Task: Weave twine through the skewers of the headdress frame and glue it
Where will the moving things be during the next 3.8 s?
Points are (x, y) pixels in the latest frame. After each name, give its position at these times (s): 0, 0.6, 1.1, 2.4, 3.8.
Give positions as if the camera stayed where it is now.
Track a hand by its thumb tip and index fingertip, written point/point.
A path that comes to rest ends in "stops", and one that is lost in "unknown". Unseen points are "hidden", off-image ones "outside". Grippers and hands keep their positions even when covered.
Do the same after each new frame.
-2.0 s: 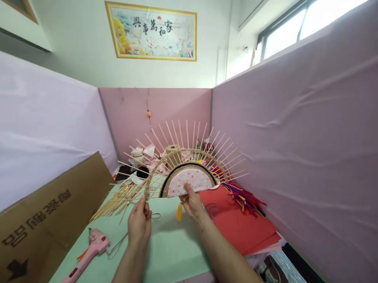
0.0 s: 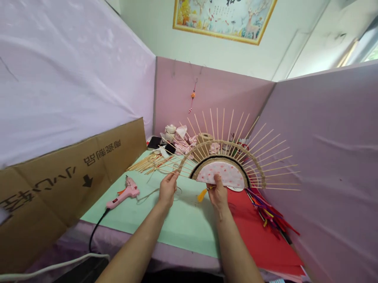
strand of jute twine: hidden (150, 193) (165, 176) (166, 172) (185, 171)

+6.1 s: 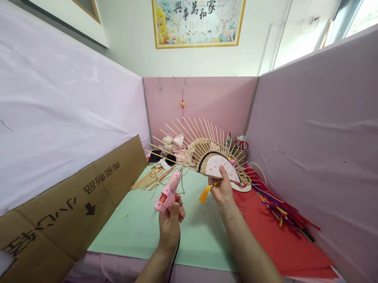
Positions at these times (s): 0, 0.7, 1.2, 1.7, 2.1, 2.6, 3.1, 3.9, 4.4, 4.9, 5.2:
fan-shaped skewer headdress frame: (213, 156) (213, 156) (213, 156) (214, 156) (214, 157) (213, 155) (210, 148) (230, 146) (205, 155) (212, 155) (211, 156)
pink hot glue gun: (168, 195) (172, 195) (172, 193) (152, 186) (127, 217) stops
strand of jute twine: (182, 182) (182, 182) (182, 182) (182, 182) (182, 182) (182, 182) (161, 188) (157, 190) (172, 188) (171, 189) (165, 190)
left hand: (174, 200)/(179, 198) (179, 202)/(181, 202) (179, 200)/(181, 200) (157, 195)/(154, 191) (125, 224)/(120, 219) (191, 202)/(184, 183) (152, 205)/(155, 199) (149, 194)/(147, 192) (193, 188)/(191, 184) (174, 202)/(172, 186) (155, 191)/(150, 187)
right hand: (219, 166)/(220, 164) (219, 165)/(220, 166) (219, 166)/(221, 165) (220, 166)/(221, 166) (220, 168)/(220, 166) (220, 165)/(222, 165) (211, 162)/(215, 160) (229, 167)/(235, 161) (210, 170)/(213, 166) (215, 166)/(218, 165) (215, 168)/(217, 166)

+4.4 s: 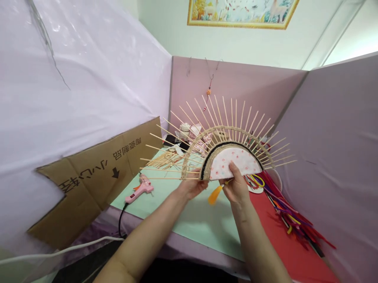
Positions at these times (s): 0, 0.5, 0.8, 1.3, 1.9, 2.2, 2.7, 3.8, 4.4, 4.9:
fan-shaped skewer headdress frame: (228, 146) (233, 148) (232, 150) (232, 151) (233, 151) (233, 151) (232, 154) stops
strand of jute twine: (192, 171) (188, 171) (185, 170) (193, 167) (197, 165) (193, 167) (189, 169) (186, 174) (185, 174) (184, 176)
left hand: (210, 175)/(207, 171) (188, 184)/(186, 170) (174, 169)/(169, 165) (191, 162)/(188, 162) (194, 164)/(190, 164) (189, 165)/(185, 168) (177, 164)/(185, 170) (184, 171)/(175, 171) (182, 173)/(173, 171) (180, 174)/(174, 173)
right hand: (231, 162)/(233, 159) (235, 160)/(237, 159) (234, 161)/(236, 161) (233, 162)/(236, 162) (233, 164)/(235, 163) (230, 166)/(234, 163) (227, 168)/(231, 166) (225, 169)/(229, 166) (224, 169)/(229, 166) (221, 171)/(225, 168)

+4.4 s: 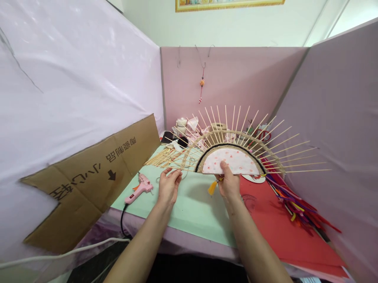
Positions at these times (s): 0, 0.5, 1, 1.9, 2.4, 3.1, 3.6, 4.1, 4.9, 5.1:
fan-shaped skewer headdress frame: (228, 146) (227, 144) (226, 145) (228, 146) (222, 147) (217, 150) stops
strand of jute twine: (182, 171) (181, 173) (179, 174) (174, 177) (177, 176) (176, 176) (173, 179) (171, 178) (169, 179) (171, 177)
left hand: (179, 169)/(171, 169) (177, 171)/(171, 171) (176, 172)/(173, 173) (170, 175)/(166, 169) (177, 175)/(178, 172) (183, 178)/(177, 171) (167, 179)/(163, 179) (179, 178)/(171, 178) (178, 180)/(170, 178) (177, 177)/(172, 176)
right hand: (222, 162)/(227, 159) (218, 164)/(223, 161) (216, 166)/(221, 161) (225, 161)/(229, 158) (222, 161)/(225, 161) stops

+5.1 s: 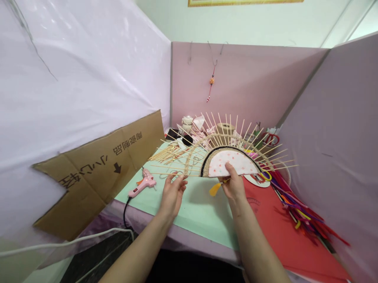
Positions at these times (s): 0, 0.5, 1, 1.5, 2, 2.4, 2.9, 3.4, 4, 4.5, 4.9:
fan-shaped skewer headdress frame: (225, 149) (227, 149) (224, 150) (226, 150) (227, 149) (231, 147) (240, 146) (243, 145) (245, 145) stops
pink hot glue gun: (145, 182) (145, 182) (145, 182) (145, 182) (138, 168) (165, 167) (195, 174) (199, 171) (206, 170) stops
strand of jute twine: (176, 174) (175, 176) (186, 180) stops
left hand: (182, 175)/(176, 173) (172, 183)/(169, 184) (165, 182)/(164, 172) (145, 187)/(138, 178) (139, 174)/(140, 169) (163, 168)/(175, 170) (190, 175)/(207, 187) (196, 171)/(212, 187) (199, 170)/(212, 187) (198, 169)/(211, 187) (196, 173)/(211, 191)
right hand: (225, 163)/(228, 162) (229, 162)/(232, 161) (229, 162)/(231, 161) (231, 161)/(233, 161) (233, 160)/(233, 160) (239, 159)/(236, 157) (251, 158)/(241, 154) (255, 158)/(245, 155) (255, 158)/(249, 150) stops

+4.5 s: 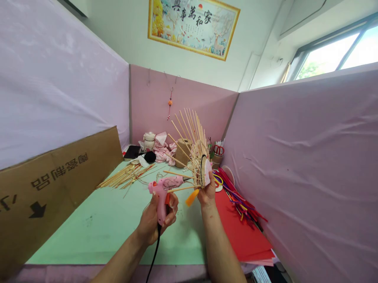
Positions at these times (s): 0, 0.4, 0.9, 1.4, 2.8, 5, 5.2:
fan-shaped skewer headdress frame: (200, 158) (200, 158) (199, 160) (196, 159) (200, 159) (187, 162) (190, 162)
pink hot glue gun: (162, 191) (161, 193) (99, 209) (87, 222) stops
strand of jute twine: (146, 204) (146, 204) (146, 204) (146, 204) (136, 184) (149, 188) (157, 191)
left hand: (157, 190)/(170, 206) (154, 195)/(170, 211) (101, 216)/(94, 213) (131, 213)/(127, 193) (119, 185)/(122, 191) (181, 183)/(180, 183) (171, 187)/(168, 188)
right hand: (208, 169)/(203, 164) (209, 169)/(203, 165) (207, 171)/(202, 168) (204, 171)/(201, 168) (201, 173)/(204, 170) (194, 174)/(194, 173) (196, 173)/(195, 173)

